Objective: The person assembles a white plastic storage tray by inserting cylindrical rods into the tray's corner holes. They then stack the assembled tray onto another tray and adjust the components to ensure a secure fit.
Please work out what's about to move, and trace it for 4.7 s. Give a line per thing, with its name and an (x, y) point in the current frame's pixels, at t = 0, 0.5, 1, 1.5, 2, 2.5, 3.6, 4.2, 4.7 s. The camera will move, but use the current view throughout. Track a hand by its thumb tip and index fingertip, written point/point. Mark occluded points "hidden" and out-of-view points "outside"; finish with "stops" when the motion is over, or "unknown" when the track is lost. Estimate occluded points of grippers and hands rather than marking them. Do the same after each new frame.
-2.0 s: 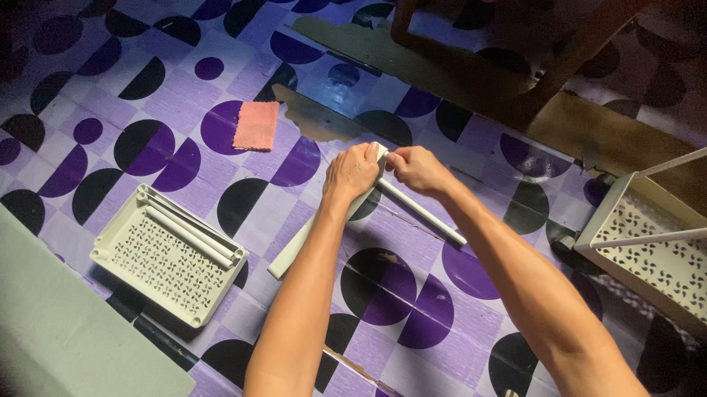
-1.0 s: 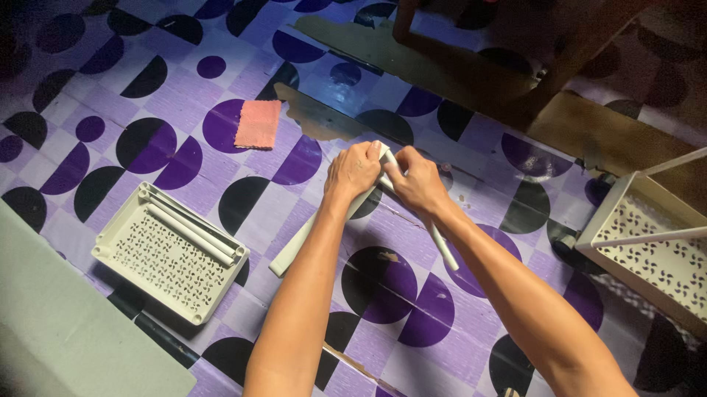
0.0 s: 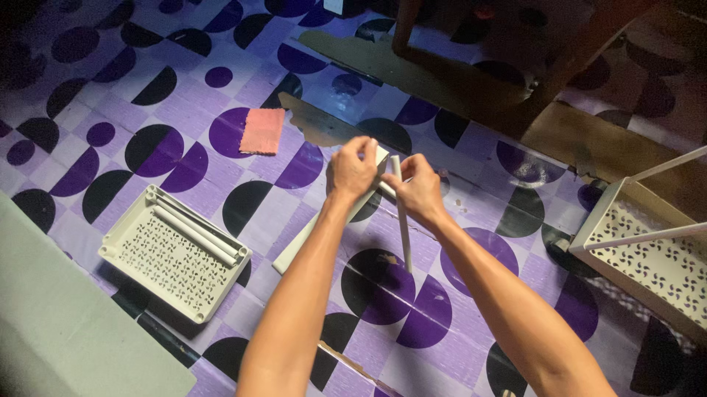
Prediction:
white perforated plastic tray: (325, 218) (325, 218) (325, 218) (325, 218) (325, 218) (325, 218) (325, 218) (325, 218) (346, 203)
white plastic rod: (402, 214) (393, 197) (385, 175) (325, 165) (244, 183) (199, 209) (202, 228) stops
left hand: (373, 140)/(371, 140) (381, 175)/(378, 170) (388, 189)/(385, 180) (325, 176)/(325, 169) (247, 190)/(250, 188) (205, 223)/(211, 217) (202, 227)/(201, 236) (251, 185)/(249, 185) (352, 178)/(342, 172)
right hand: (385, 176)/(400, 173) (391, 143)/(398, 146) (393, 125)/(384, 133) (324, 150)/(320, 139) (249, 169)/(236, 175) (197, 197)/(201, 220) (192, 195)/(204, 208) (268, 156)/(273, 155) (382, 152)/(386, 137)

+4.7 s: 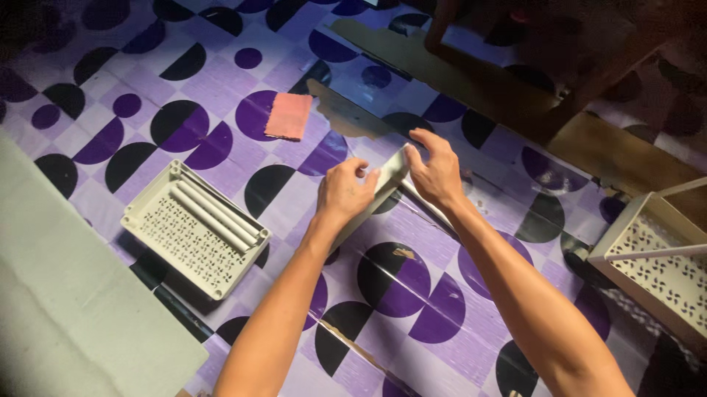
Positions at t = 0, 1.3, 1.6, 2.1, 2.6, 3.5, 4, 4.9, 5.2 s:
white perforated plastic tray: (370, 196) (339, 186) (337, 184) (352, 168) (365, 161) (385, 144) (396, 141) (393, 140) (390, 143)
white plastic rod: (434, 212) (436, 219) (436, 227) (412, 207) (413, 195) (412, 193) (408, 188) (405, 185) (407, 191)
left hand: (377, 171)/(366, 164) (397, 207)/(398, 195) (391, 210)/(396, 198) (387, 213)/(395, 207) (405, 202)/(407, 183) (436, 188)/(431, 194) (435, 185)/(433, 164) (427, 169)/(423, 189) (427, 197)/(423, 194)
right hand: (409, 147)/(414, 133) (415, 201)/(415, 193) (414, 201)/(412, 194) (419, 187)/(423, 197) (419, 195)/(417, 202) (427, 196)/(429, 192) (422, 197)/(421, 203) stops

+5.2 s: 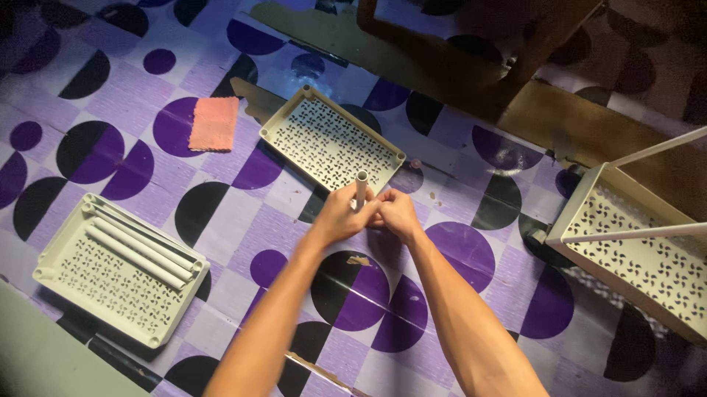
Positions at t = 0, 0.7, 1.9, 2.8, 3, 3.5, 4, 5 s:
white plastic rod: (360, 192) (364, 194) (365, 190) (366, 170) stops
left hand: (374, 206)/(370, 203) (362, 207)/(364, 195) (346, 195)/(343, 178) (345, 186)/(340, 173) stops
right hand: (374, 202)/(376, 201) (370, 196)/(375, 203) (351, 199)/(367, 206) (350, 186)/(366, 190) (351, 175)/(371, 190) (353, 181)/(368, 191) (352, 181)/(365, 186) (350, 175)/(369, 174)

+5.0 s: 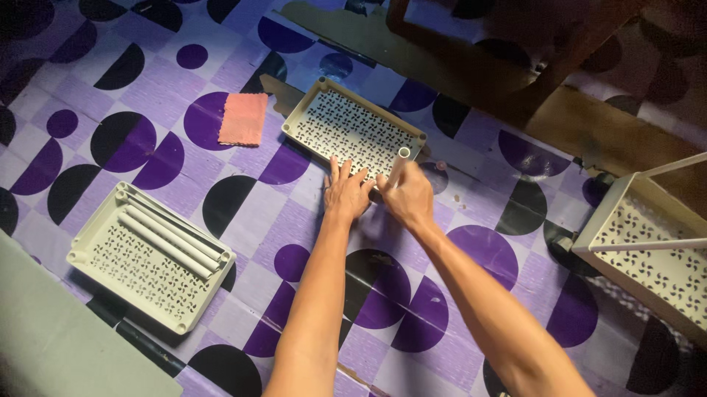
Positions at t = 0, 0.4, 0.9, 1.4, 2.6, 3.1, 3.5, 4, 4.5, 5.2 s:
right hand: (380, 176)/(398, 175) (383, 155)/(381, 174) (381, 157)/(381, 176) (385, 154)/(380, 178) (378, 166)/(387, 180) (380, 159)/(388, 183) (380, 165)/(386, 172) (368, 166)/(380, 182) (381, 150)/(380, 170) (370, 164)/(383, 168)

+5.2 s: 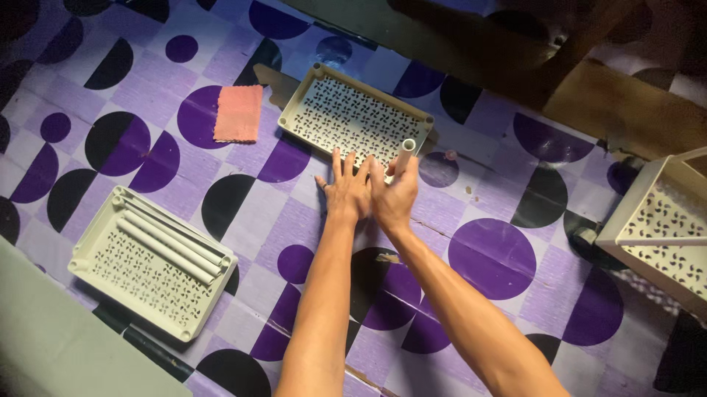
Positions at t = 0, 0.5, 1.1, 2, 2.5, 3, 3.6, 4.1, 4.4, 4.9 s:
left hand: (372, 178)/(369, 157) (378, 176)/(369, 159) (377, 175)/(369, 158) (376, 176)/(368, 158) (413, 170)/(410, 165) (414, 153)/(413, 156) (421, 157)/(416, 164) (420, 155)/(420, 155) stops
right hand: (376, 161)/(389, 164) (373, 165)/(386, 180) (388, 140)/(388, 169) (411, 177)/(413, 144) (402, 177)/(412, 147) (403, 180)/(413, 151) (401, 180)/(414, 153) (393, 185)/(416, 150) stops

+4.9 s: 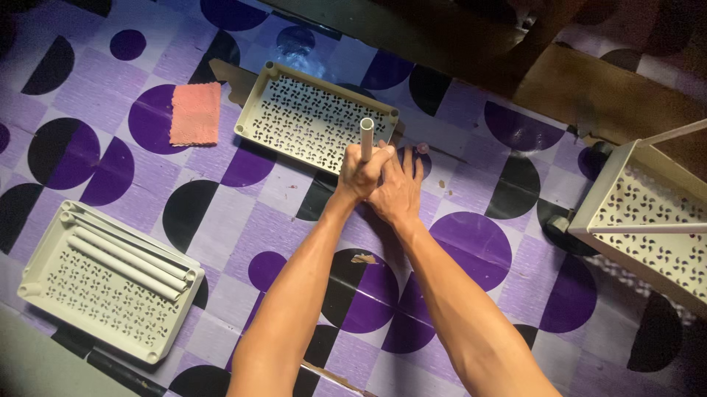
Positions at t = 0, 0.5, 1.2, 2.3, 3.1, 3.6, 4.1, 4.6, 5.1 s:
white plastic rod: (366, 150) (368, 156) (371, 154) (368, 160) (369, 155) (335, 126) (328, 141) (307, 141) (215, 187)
left hand: (389, 152)/(391, 151) (389, 152)/(388, 154) (380, 168)/(374, 159) (375, 168)/(376, 162) (373, 172)/(374, 160) (363, 147)/(353, 144) (339, 144)/(335, 140) (320, 155)/(313, 145) (244, 207)/(237, 203)
right hand: (359, 180)/(382, 148) (363, 175)/(381, 142) (360, 175)/(385, 137) (366, 172)/(385, 137) (367, 172)/(384, 136) (351, 177)/(386, 135) (390, 167)/(394, 138) (344, 192)/(336, 191) (252, 235)/(250, 227)

